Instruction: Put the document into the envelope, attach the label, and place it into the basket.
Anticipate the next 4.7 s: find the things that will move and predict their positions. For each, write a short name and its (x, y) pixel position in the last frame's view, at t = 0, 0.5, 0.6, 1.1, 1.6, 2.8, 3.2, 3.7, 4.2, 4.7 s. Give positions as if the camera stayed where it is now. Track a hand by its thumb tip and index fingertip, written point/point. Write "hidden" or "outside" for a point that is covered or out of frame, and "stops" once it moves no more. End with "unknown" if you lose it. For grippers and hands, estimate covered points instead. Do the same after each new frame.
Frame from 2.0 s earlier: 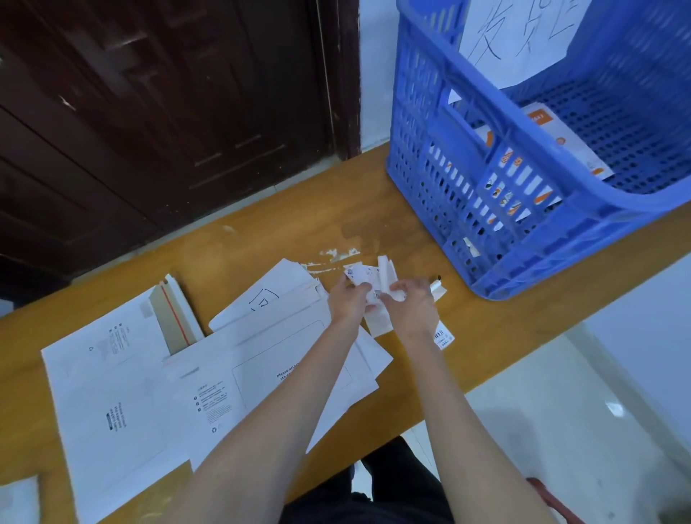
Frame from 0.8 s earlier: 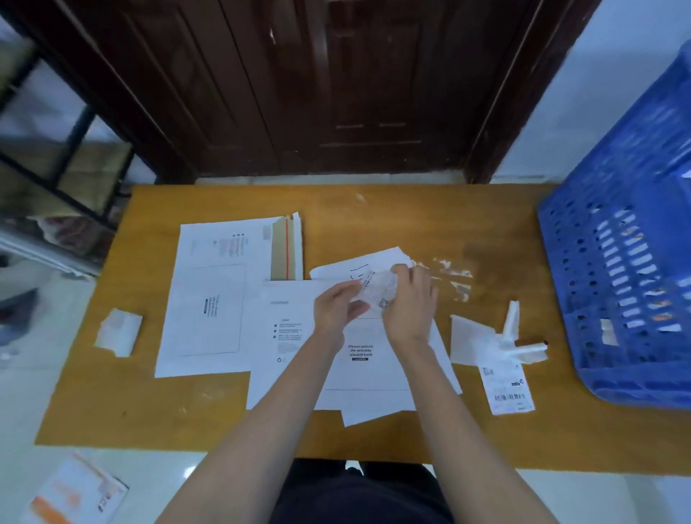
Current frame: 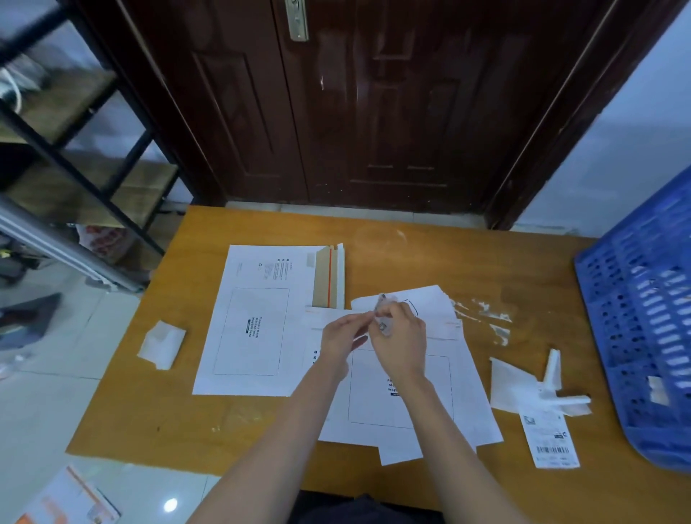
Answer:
printed shipping label: (382, 316) (371, 296) (370, 295) (374, 303) (371, 313) (385, 350) (383, 352) (392, 357) (389, 353) (384, 347)
left hand: (372, 314)/(375, 320) (371, 305)/(377, 311) (371, 304)/(374, 312) (368, 318)/(375, 318) (365, 322)/(370, 326) (368, 326)/(374, 334) (367, 332)/(373, 338) (370, 328)/(379, 338) (377, 317)/(383, 328) (373, 314)/(372, 328)
right hand: (372, 319)/(375, 318) (375, 313)/(367, 305) (379, 313)/(368, 305) (371, 316)/(370, 312) (376, 323)/(372, 327) (376, 324)/(374, 330) (378, 326)/(374, 335) (379, 324)/(382, 335) (379, 316)/(380, 330) (392, 306)/(383, 326)

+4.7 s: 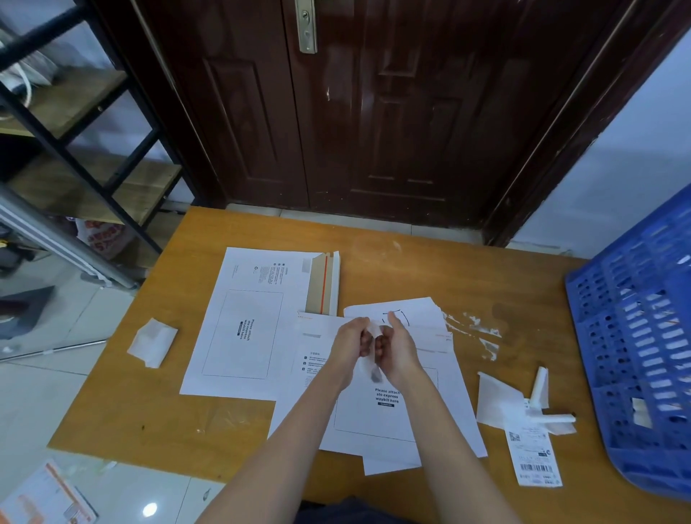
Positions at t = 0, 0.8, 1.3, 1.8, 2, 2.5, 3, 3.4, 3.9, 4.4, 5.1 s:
printed shipping label: (374, 357) (382, 355) (380, 353) (389, 356) (387, 353) (382, 345) (383, 342) (369, 346) (368, 343) (371, 348) (370, 351)
left hand: (364, 323)/(362, 337) (388, 311)/(385, 328) (381, 312)/(386, 326) (384, 309)/(383, 326) (385, 310)/(387, 325) (373, 310)/(373, 327) (373, 312)/(375, 324) (361, 316)/(368, 322) (366, 310)/(375, 322) (363, 313)/(373, 321) (361, 321)/(360, 331)
right hand: (383, 316)/(373, 335) (382, 314)/(377, 328) (381, 308)/(383, 330) (383, 315)/(380, 329) (381, 307)/(379, 329) (379, 303)/(377, 328) (383, 305)/(372, 324) (370, 315)/(369, 324) (370, 319)/(365, 324) (375, 316)/(367, 327) (366, 326)/(365, 324)

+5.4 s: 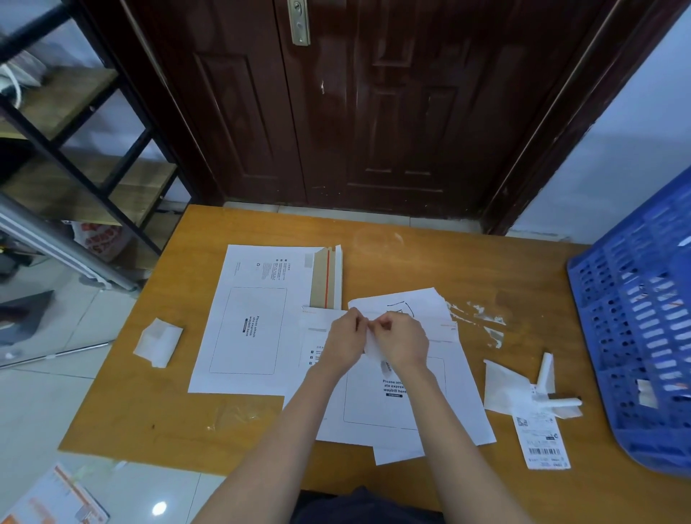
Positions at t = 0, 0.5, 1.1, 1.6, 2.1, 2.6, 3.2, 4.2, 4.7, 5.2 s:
printed shipping label: (377, 350) (379, 341) (382, 339) (372, 349) (369, 353) (368, 354) (365, 368) (361, 335) (366, 352) (367, 355)
left hand: (361, 318)/(364, 330) (357, 323)/(367, 328) (367, 316)/(369, 323) (369, 318)/(371, 318) (362, 318)/(368, 321) (358, 321)/(365, 322) (358, 312)/(362, 324) (356, 304)/(363, 319) (355, 319)/(371, 328) (348, 321)/(354, 336)
right hand: (378, 322)/(372, 328) (382, 320)/(370, 320) (389, 317)/(383, 307) (382, 320)/(377, 319) (368, 316)/(375, 318) (365, 312)/(372, 321) (371, 322)/(365, 334) (373, 306)/(368, 320) (374, 316)/(368, 333) (377, 318)/(375, 339)

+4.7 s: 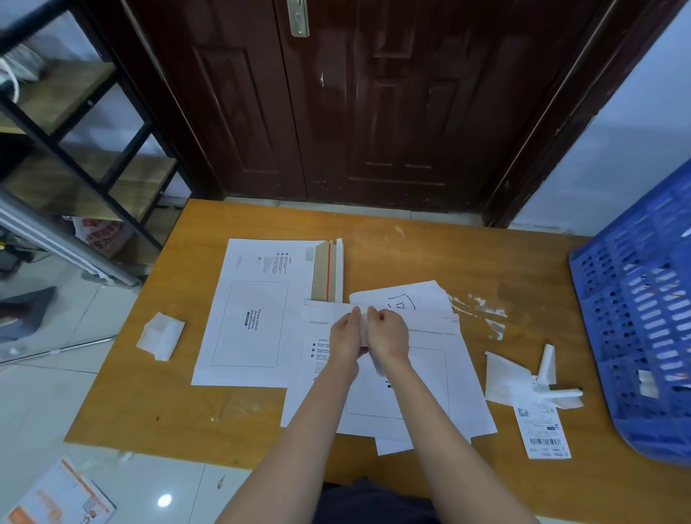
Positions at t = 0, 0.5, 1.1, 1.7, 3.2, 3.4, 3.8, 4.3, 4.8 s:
printed shipping label: (367, 344) (368, 346) (369, 337) (368, 329) (372, 338) (377, 340) (379, 340) (442, 353) (411, 334)
translucent label backing paper: hidden (357, 331) (348, 330) (323, 321) (310, 333) (311, 333) (312, 333) (255, 316) (267, 345)
left hand: (356, 311)/(373, 320) (349, 313)/(356, 328) (339, 316)/(341, 330) (312, 319)/(307, 325) (286, 326)/(274, 330) (280, 321)/(274, 340) (284, 322)/(277, 338) (219, 310)/(231, 317) (245, 325)/(235, 338)
right hand: (375, 308)/(369, 326) (378, 310)/(376, 331) (390, 316)/(386, 337) (398, 322)/(400, 341) (408, 326)/(412, 346) (412, 328)/(414, 348) (413, 331)/(415, 351) (464, 335)/(448, 344) (430, 317)/(416, 326)

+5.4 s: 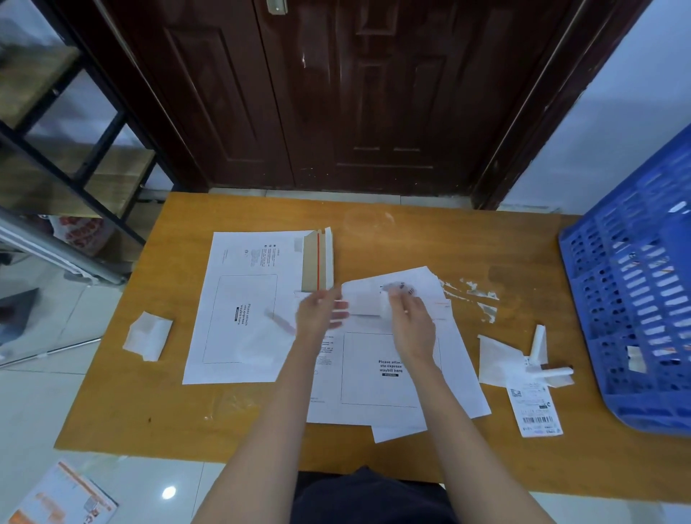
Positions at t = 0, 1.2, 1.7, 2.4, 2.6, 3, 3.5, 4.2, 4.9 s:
printed shipping label: (391, 299) (398, 348) (400, 366) (391, 352) stops
left hand: (339, 286)/(342, 299) (389, 337)/(399, 354) (393, 360)/(381, 347) (372, 350)/(382, 336) (371, 352)/(382, 345) (370, 348)/(382, 339) (371, 347)/(380, 334) (370, 345)/(378, 333) (368, 351)/(380, 332)
right hand: (397, 289)/(384, 292) (405, 343)/(417, 331) (414, 343)/(412, 354) (406, 346)/(404, 338) (408, 347)/(404, 336) (409, 347)/(400, 337) (407, 348)/(402, 335) (404, 350)/(400, 335) (412, 346)/(406, 334)

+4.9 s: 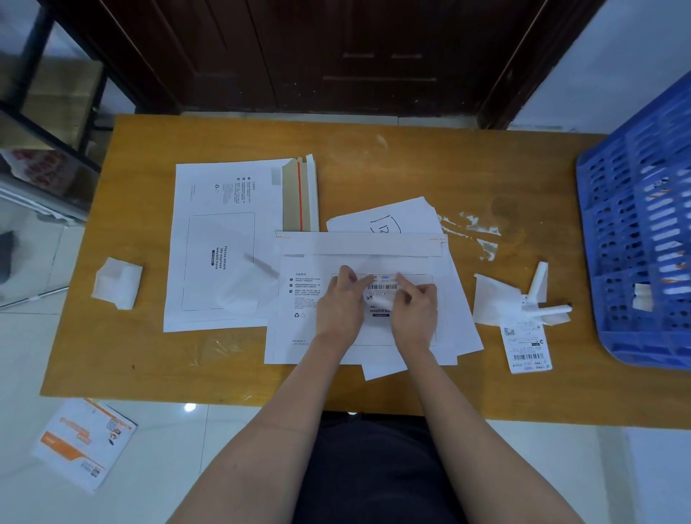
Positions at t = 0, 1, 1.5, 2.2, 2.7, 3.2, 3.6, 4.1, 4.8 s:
printed shipping label: (382, 293) (377, 297) (381, 297) (382, 305) (383, 309) (385, 311) (385, 311) (385, 311) (409, 313)
left hand: (356, 294)/(369, 273) (356, 299)/(373, 270) (372, 300)/(373, 301) (366, 317)/(372, 297) (375, 338)/(355, 290) (374, 342)/(349, 290) (315, 321)/(295, 303) (321, 302)/(312, 275) (420, 282)/(409, 263)
right hand: (403, 287)/(398, 274) (397, 290)/(389, 272) (396, 300)/(390, 286) (392, 332)/(393, 303) (393, 340)/(398, 300) (409, 344)/(406, 299) (426, 325)/(462, 309) (432, 326)/(452, 311) (467, 307)/(459, 299)

